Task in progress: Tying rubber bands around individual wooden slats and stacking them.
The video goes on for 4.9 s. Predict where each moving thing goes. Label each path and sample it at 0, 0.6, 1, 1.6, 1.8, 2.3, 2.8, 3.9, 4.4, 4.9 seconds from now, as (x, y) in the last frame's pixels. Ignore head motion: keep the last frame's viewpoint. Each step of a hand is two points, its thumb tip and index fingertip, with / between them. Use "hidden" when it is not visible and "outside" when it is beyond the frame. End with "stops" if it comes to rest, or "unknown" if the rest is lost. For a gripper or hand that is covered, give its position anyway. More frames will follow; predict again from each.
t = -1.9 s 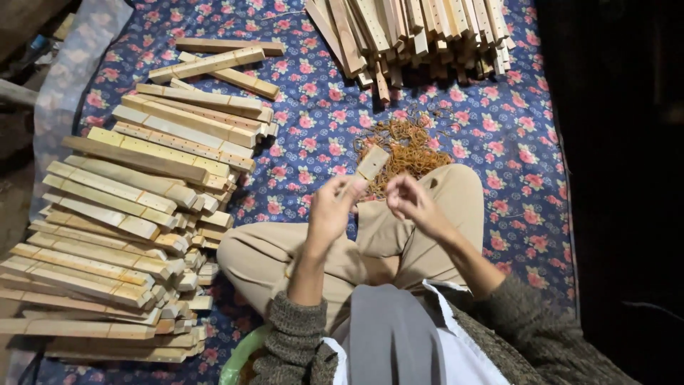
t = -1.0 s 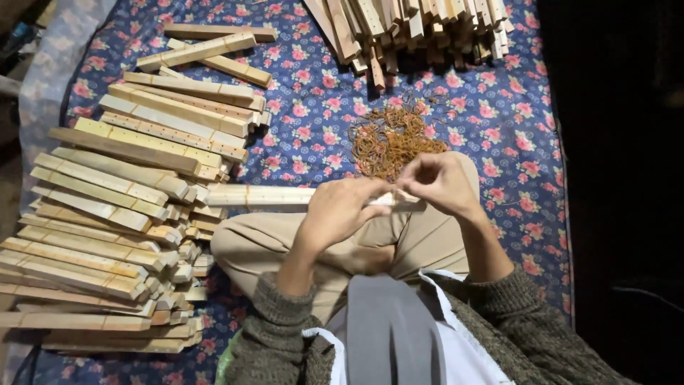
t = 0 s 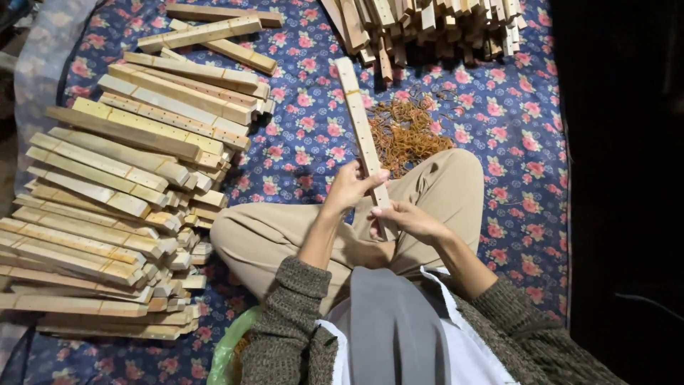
pale perforated slat bundle: (364, 144) (349, 143) (200, 92) (172, 84) (161, 97) stops
tan and pinkish slat pair: hidden hidden hidden outside outside (343, 10) (329, 60) (322, 20) (320, 19) (312, 64)
bunch of loose wooden slats: (369, 21) (369, 21) (369, 21) (369, 21) (369, 21) (369, 21) (369, 21) (353, 3) outside (350, 35)
left hand: (386, 176)/(377, 166) (385, 181)/(369, 170) (255, 121)/(222, 118) (248, 102)/(223, 85) (326, 89)/(326, 85) (340, 52)/(340, 59) (339, 71)/(327, 72) (368, 6)/(330, 30) (362, 10)/(325, 27) (346, 64)/(314, 81)
right hand: (374, 210)/(374, 220) (370, 201)/(376, 191) (246, 139)/(254, 131) (264, 115)/(264, 111) (345, 62)/(349, 58) (349, 64)/(349, 71) outside (360, 46)/(371, 67) (360, 62)/(367, 69) (365, 109)/(372, 109)

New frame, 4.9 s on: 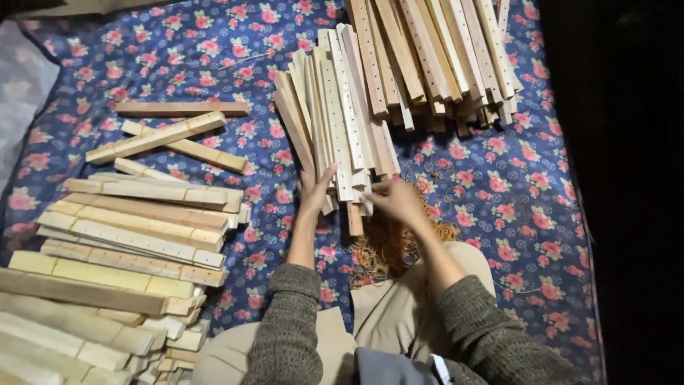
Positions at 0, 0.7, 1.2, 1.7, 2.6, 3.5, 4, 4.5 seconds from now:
whitish perforated slat bundle: hidden (336, 126) (339, 142) (338, 183) (371, 244) (357, 262) (340, 281) (351, 294)
left hand: (341, 162)/(306, 169) (329, 175)/(306, 178) (324, 189)/(330, 199) (346, 200)/(343, 190) (376, 319)/(363, 285) (373, 305)/(364, 285) (370, 265)/(369, 263) (378, 274)/(379, 272)
right hand: (366, 197)/(372, 191) (371, 236)/(378, 227) (346, 213)/(352, 219) (352, 153)/(364, 146) (369, 222)/(380, 180) (377, 230)/(380, 202) (421, 187)/(436, 180) (391, 277)/(386, 261)

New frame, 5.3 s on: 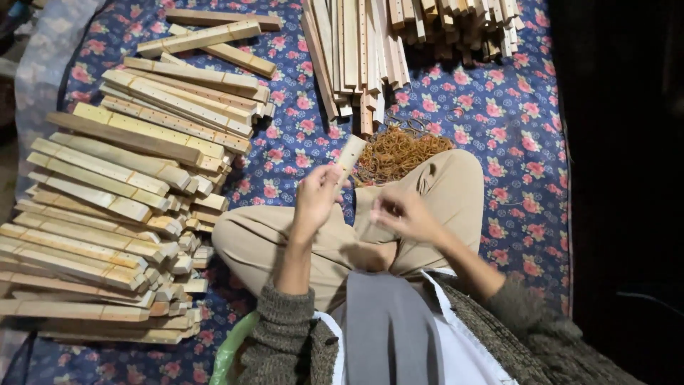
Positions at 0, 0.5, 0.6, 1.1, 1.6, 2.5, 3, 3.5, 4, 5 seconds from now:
whitish perforated slat bundle: (326, 192) (354, 201) (332, 217) (335, 148) (357, 147) (350, 184) (351, 180) (358, 179) (351, 186) (307, 205)
orange rubber band: (344, 171) (373, 182) (372, 189) hidden hidden hidden hidden hidden hidden (247, 204)
orange rubber band: hidden hidden hidden hidden hidden hidden hidden (411, 157) (379, 162) (388, 205)
left hand: (339, 170)/(344, 172) (374, 186)/(370, 178) (372, 197)/(365, 186) (336, 123)/(290, 98) (370, 132)/(357, 131) (384, 182)/(370, 171) (381, 175)/(370, 174) (379, 170)/(378, 169) (368, 172)/(371, 170) (382, 223)/(377, 209)
right hand: (371, 219)/(375, 208) (404, 153)/(397, 136) (390, 185)/(392, 152) (369, 208)/(376, 217) (357, 189)/(359, 199) (386, 135)/(383, 124) (442, 121)/(453, 115) (407, 147)/(399, 143) (387, 168)/(384, 157) (397, 212)/(388, 196)

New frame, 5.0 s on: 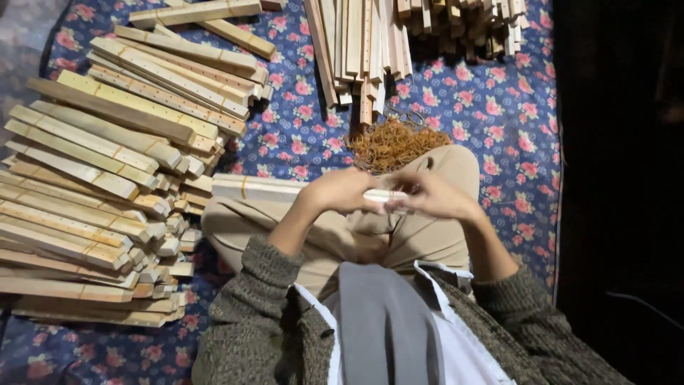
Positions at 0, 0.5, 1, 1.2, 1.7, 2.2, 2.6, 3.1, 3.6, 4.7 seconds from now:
whitish perforated slat bundle: (307, 192) (344, 137) (360, 137) (358, 133) (218, 91) (121, 71) (128, 90) stops
tan and pinkish slat pair: (321, 48) (321, 48) (321, 48) (321, 48) (321, 48) (321, 48) (323, 42) (324, 86) (321, 86) (386, 142)
orange rubber band: (244, 187) (323, 83) (350, 77) (346, 83) hidden hidden hidden hidden hidden hidden
left hand: (381, 215)/(375, 201) (372, 158)/(361, 148) (381, 162)/(373, 152) (387, 168)/(377, 156) (274, 124)/(244, 113) (183, 98)/(150, 78) (325, 102)/(318, 95) (328, 108)/(329, 102) (342, 120)/(333, 117) (361, 196)/(346, 188)
right hand: (396, 205)/(388, 188) (366, 212)/(367, 212) (362, 200)/(360, 210) (366, 204)/(373, 184) (274, 139)/(267, 112) (189, 108)/(179, 84) (332, 92)/(347, 91) (343, 52)/(357, 48) (329, 149)/(337, 137) (415, 80)/(426, 62)

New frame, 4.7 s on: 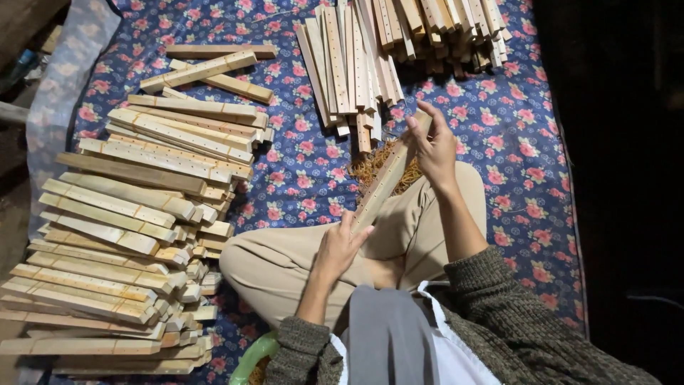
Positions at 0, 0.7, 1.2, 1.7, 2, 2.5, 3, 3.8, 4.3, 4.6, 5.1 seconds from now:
tan and pinkish slat pair: (389, 176) (367, 202) (367, 193) (352, 201) (355, 204) (363, 203) (333, 195) (292, 197) (343, 142) (353, 157) (355, 152)
orange rubber band: hidden hidden hidden hidden (383, 173) (392, 175) (351, 177) (378, 210) (375, 212) hidden hidden
left hand: (372, 230)/(357, 223) (385, 198)/(373, 186) (384, 173)/(385, 175) (366, 168)/(370, 169) (367, 165)/(372, 166) (384, 182)/(386, 178) (344, 167)/(348, 164) (372, 217)/(366, 207) (357, 138)/(342, 137) (364, 147)/(354, 146) (371, 151)/(357, 152)
right hand: (407, 118)/(416, 100) (395, 163)/(395, 153) (400, 141)/(391, 144) (392, 135)/(397, 139) (384, 177)/(387, 174) (414, 149)/(411, 130) (386, 232)/(394, 233) (390, 219)/(380, 201) (373, 222)/(372, 222) (359, 222)/(362, 229) (358, 218)/(360, 221)

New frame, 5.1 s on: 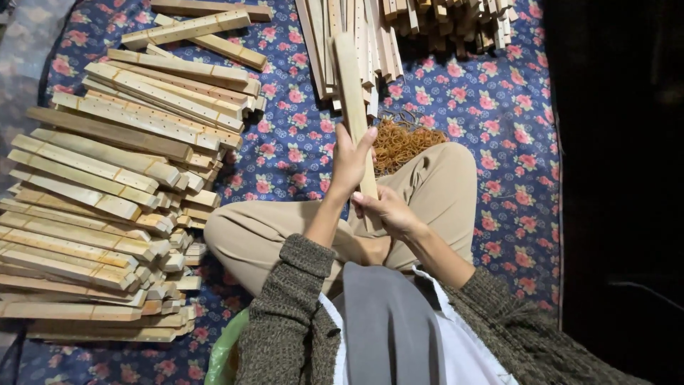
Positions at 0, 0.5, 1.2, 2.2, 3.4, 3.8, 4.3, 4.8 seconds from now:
tan and pinkish slat pair: (358, 128) (362, 139) (382, 145) (361, 214) (370, 178) (380, 171) (404, 166) (333, 169)
orange rubber band: hidden hidden hidden hidden (427, 153) (408, 148) (423, 151) (408, 186)
left hand: (376, 126)/(360, 128) (379, 132)/(364, 124) (378, 159)/(372, 138) (388, 168)/(390, 177) (398, 155)/(398, 156) (399, 146)/(403, 149) (418, 144)/(417, 137) (407, 195)/(387, 192)
right hand: (357, 196)/(358, 199) (358, 203)/(354, 188) (394, 112)/(411, 81) (412, 120)/(416, 120) (429, 168)/(433, 140) (416, 156)/(420, 146) (435, 143)/(444, 130) (426, 182)/(416, 164)

